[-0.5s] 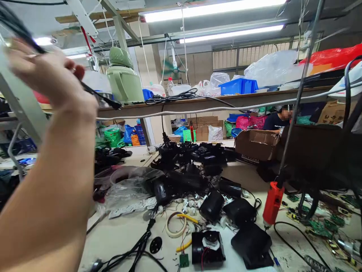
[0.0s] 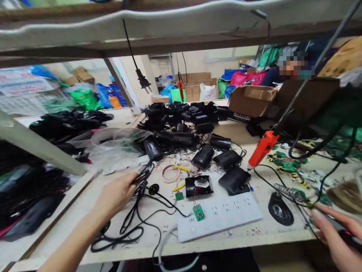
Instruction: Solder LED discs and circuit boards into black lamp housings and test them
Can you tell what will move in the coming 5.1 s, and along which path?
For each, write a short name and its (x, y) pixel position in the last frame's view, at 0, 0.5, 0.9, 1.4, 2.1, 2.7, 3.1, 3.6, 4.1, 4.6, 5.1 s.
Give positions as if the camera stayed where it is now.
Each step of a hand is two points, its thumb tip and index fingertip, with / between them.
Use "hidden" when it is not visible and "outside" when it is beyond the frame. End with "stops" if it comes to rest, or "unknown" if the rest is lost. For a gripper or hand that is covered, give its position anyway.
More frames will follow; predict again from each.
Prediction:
soldering iron: hidden hidden (237, 231) (210, 228) (209, 225) (213, 217) (211, 220) (217, 216) (218, 235) (214, 232) (212, 235)
black power cord: (136, 193) (131, 207) (135, 211) (131, 212) (130, 212) (129, 212) (129, 212) (130, 214) (135, 216) stops
left hand: (133, 181)/(140, 180) (165, 201)/(171, 191) (189, 209)/(188, 216) (184, 208)/(182, 214) (187, 206)/(185, 213) (190, 207)/(187, 212) (189, 206)/(186, 211) (192, 209)/(187, 215) (194, 212)/(193, 217) (194, 219)/(193, 226) (194, 217)/(191, 226)

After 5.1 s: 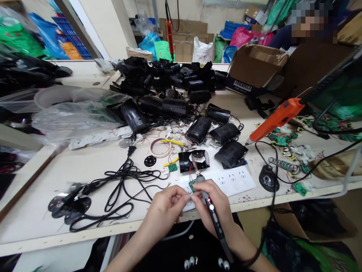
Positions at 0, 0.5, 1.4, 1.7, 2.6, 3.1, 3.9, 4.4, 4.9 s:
soldering iron: (212, 212) (207, 202) (202, 192) (227, 196) (234, 222) (231, 223) (228, 219) (225, 218) (245, 209)
black power cord: (115, 201) (119, 198) (118, 194) (119, 195) (122, 197) (121, 197) (120, 197) stops
green circuit board with red wires: (192, 185) (194, 186) (192, 176) stops
left hand: (190, 194)/(186, 201) (184, 188)/(185, 194) (187, 180)/(187, 185) (188, 181)/(189, 185) stops
right hand: (199, 195)/(194, 188) (201, 190)/(194, 180) (198, 177)/(190, 168) (213, 186)/(209, 175) (223, 216)/(213, 203) (219, 215)/(211, 202) (215, 210)/(206, 200) (214, 207)/(204, 199) (239, 203)/(227, 189)

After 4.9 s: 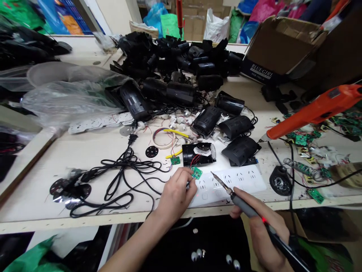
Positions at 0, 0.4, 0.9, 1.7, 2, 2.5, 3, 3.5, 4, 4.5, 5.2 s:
soldering iron: (257, 219) (344, 239) (327, 244) (245, 222) (239, 220) (236, 219) (242, 226) (241, 222) (240, 220) (238, 213) (238, 210)
black power cord: (115, 190) (127, 175) (146, 167) (118, 188) (116, 190) (115, 190) (115, 189) (116, 190) (116, 189) stops
right hand: (251, 212)/(236, 192) (312, 208)/(308, 199) (297, 204)/(296, 199) (226, 208)/(227, 200) (220, 205)/(220, 198) (216, 204)/(216, 199) (222, 208)/(222, 201) (221, 205)/(221, 199) (221, 205)/(220, 198) (219, 202)/(217, 197) (220, 199)/(218, 194)

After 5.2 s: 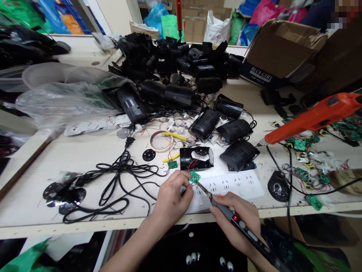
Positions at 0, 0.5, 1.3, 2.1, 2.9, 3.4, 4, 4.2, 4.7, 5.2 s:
soldering iron: (234, 219) (237, 223) (219, 220) (225, 213) (227, 215) outside (339, 264) (333, 257) (327, 252) (326, 252)
black power cord: (110, 193) (107, 194) (97, 203) (100, 201) (106, 205) (170, 190) (216, 179) (214, 178) stops
left hand: (187, 185)/(189, 191) (188, 186)/(190, 191) (187, 195)/(190, 200) (183, 189)/(185, 198) (194, 191)/(194, 197) unknown
right hand: (216, 207)/(214, 202) (218, 209)/(215, 203) (200, 197)/(194, 189) (210, 186)/(203, 179) (209, 190)/(203, 183) (321, 254)/(321, 236) (317, 240)/(314, 228) (311, 234)/(310, 222) (304, 230)/(304, 219) (304, 230)/(302, 218)

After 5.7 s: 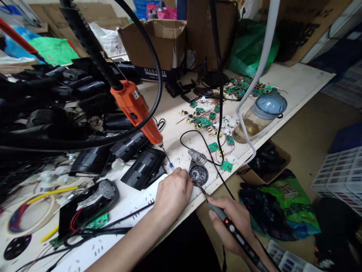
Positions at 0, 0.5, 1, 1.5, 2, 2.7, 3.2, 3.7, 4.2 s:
soldering iron: (228, 224) (230, 223) (231, 218) (236, 220) (233, 219) (239, 221) (240, 234) (209, 244) outside
black power cord: (90, 233) (91, 232) (91, 233) (90, 234) (93, 231) (92, 231) (75, 247) hidden hidden
left hand: (188, 179)/(188, 183) (188, 179)/(188, 184) (188, 179)/(187, 184) (188, 179)/(188, 184) (188, 180)/(188, 186) (188, 181)/(188, 186) (181, 189)/(182, 196) unknown
right hand: (215, 211)/(209, 203) (215, 210)/(209, 201) (215, 207)/(210, 199) (220, 208)/(216, 199) (217, 208)/(212, 200) (222, 208)/(217, 199) (223, 218)/(217, 208) (196, 240)/(192, 225) (117, 265)/(97, 260)

